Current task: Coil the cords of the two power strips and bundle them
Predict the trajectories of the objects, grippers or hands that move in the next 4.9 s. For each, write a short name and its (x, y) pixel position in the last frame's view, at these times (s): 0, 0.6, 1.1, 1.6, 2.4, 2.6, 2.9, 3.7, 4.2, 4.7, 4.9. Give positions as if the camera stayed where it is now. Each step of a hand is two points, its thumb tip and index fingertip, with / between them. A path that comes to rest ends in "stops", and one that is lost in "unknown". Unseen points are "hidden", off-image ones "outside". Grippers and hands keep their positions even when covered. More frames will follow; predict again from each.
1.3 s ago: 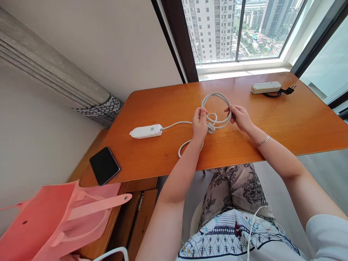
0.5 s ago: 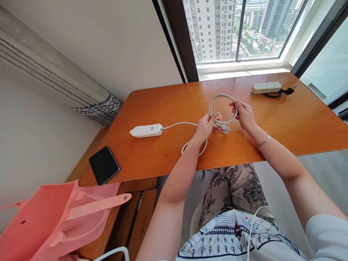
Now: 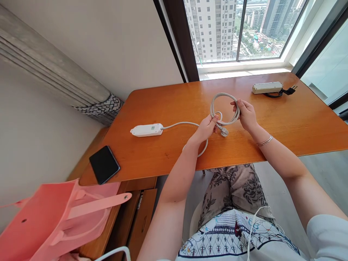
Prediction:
white power strip with light grey cord: (147, 130) (148, 130) (147, 130) (156, 131) (165, 127) (169, 127) stops
left hand: (220, 113)/(218, 120) (189, 96)/(200, 113) (179, 97)/(188, 112) (157, 100)/(165, 111) (217, 111)/(215, 122) (219, 114)/(222, 120) (219, 112)/(221, 117) (209, 106)/(211, 111) (204, 105)/(206, 109) (217, 111)/(217, 119) (216, 111)/(217, 117)
right hand: (238, 97)/(230, 106) (223, 114)/(226, 110) (208, 128)/(211, 134) (249, 94)/(248, 96) (219, 122)/(222, 123) (219, 117)/(225, 119) (221, 113)/(224, 112) (228, 103)/(228, 113) (231, 98)/(232, 115) (225, 110)/(223, 107) (225, 109)/(224, 109)

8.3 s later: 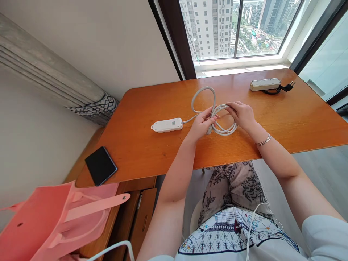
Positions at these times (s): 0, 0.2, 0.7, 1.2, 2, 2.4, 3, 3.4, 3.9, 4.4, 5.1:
left hand: (218, 117)/(218, 106) (217, 118)/(218, 107) (217, 115)/(219, 109) (218, 116)/(221, 113) (204, 106)/(206, 104) (207, 112)/(210, 104) (214, 108)/(215, 107) (215, 109)/(216, 108) (216, 110)/(218, 109) (217, 110)/(219, 118) (203, 101)/(207, 109)
right hand: (225, 107)/(223, 105) (224, 107)/(221, 105) (220, 113)/(219, 103) (220, 112)/(219, 108) (229, 95)/(226, 112) (229, 98)/(228, 108) (226, 101)/(225, 107) (224, 102)/(226, 107) (222, 103)/(226, 109) (223, 101)/(227, 112) (224, 106)/(222, 110)

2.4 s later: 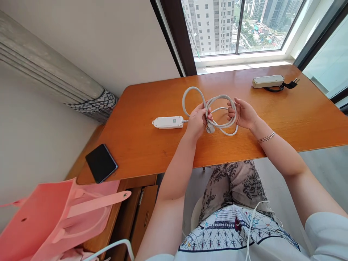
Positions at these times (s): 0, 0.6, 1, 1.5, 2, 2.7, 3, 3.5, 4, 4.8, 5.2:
left hand: (209, 109)/(211, 101) (215, 106)/(217, 104) (217, 107)/(218, 105) (218, 107)/(219, 106) (218, 107)/(221, 116) (204, 98)/(208, 107) (200, 97)/(205, 106) (200, 96)/(206, 107) (237, 128)/(230, 138) (199, 97)/(200, 108) (174, 92)/(182, 102)
right hand: (231, 96)/(229, 106) (228, 99)/(227, 104) (226, 99)/(228, 105) (224, 100)/(228, 106) (225, 99)/(229, 109) (226, 104)/(224, 108) (226, 106)/(224, 110) (228, 117)/(225, 116) (222, 118)/(217, 102) (263, 82)/(261, 86) (234, 105)/(236, 112)

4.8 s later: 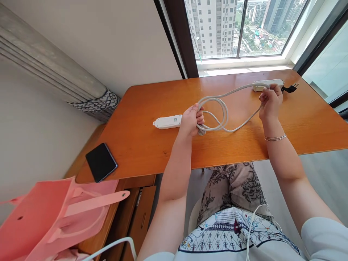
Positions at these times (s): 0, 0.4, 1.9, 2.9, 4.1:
white power strip with light grey cord: (168, 122) (165, 123) (166, 140) (167, 147) (180, 141)
left hand: (200, 99)/(201, 110) (175, 94)/(183, 103) (182, 98)/(189, 104) (214, 104)/(216, 105) (195, 111)/(189, 96)
right hand: (263, 85)/(260, 90) (234, 108)/(236, 115) (223, 115)/(218, 113) (237, 96)/(237, 100) (240, 142)/(237, 125)

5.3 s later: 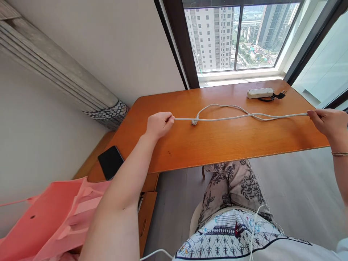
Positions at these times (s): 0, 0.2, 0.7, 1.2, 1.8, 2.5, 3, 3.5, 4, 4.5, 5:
white power strip with light grey cord: (188, 119) (190, 114) (208, 149) (215, 136) (213, 156) (211, 155) (206, 136) (211, 155) (211, 165) stops
left hand: (173, 117)/(168, 123) (184, 114)/(177, 123) (212, 114)/(208, 120) (215, 110)/(216, 91) (223, 112)/(231, 129) (190, 101)/(197, 113) (176, 92)/(187, 110) (212, 108)/(215, 120) (206, 110)/(209, 124) (210, 113)/(210, 127) (207, 116)/(205, 125)

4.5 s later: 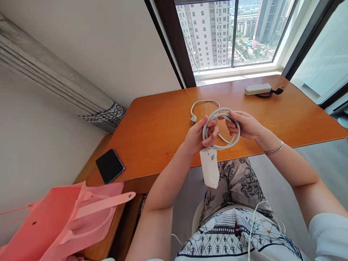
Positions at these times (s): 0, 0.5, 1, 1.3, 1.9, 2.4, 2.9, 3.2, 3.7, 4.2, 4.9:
white power strip with light grey cord: (210, 167) (209, 166) (212, 166) (211, 166) (213, 161) (216, 162) (216, 147) (215, 146) (208, 141) (197, 139) (211, 163)
left hand: (206, 112)/(207, 126) (204, 115)/(202, 125) (206, 118)/(205, 126) (205, 117)/(204, 126) (201, 116)/(201, 125) (203, 115)/(203, 124) (178, 99)/(190, 116) (173, 100)/(187, 119) (180, 109)/(188, 126) (152, 103)/(169, 122) (199, 110)/(203, 124)
right hand: (226, 111)/(222, 120) (229, 111)/(226, 126) (232, 115)/(229, 122) (231, 113)/(229, 123) (231, 120)/(225, 121) (231, 118)/(226, 118) (224, 139)/(220, 128) (231, 129)/(224, 122) (221, 136)/(214, 124) (240, 132)/(233, 127) (210, 106)/(205, 101)

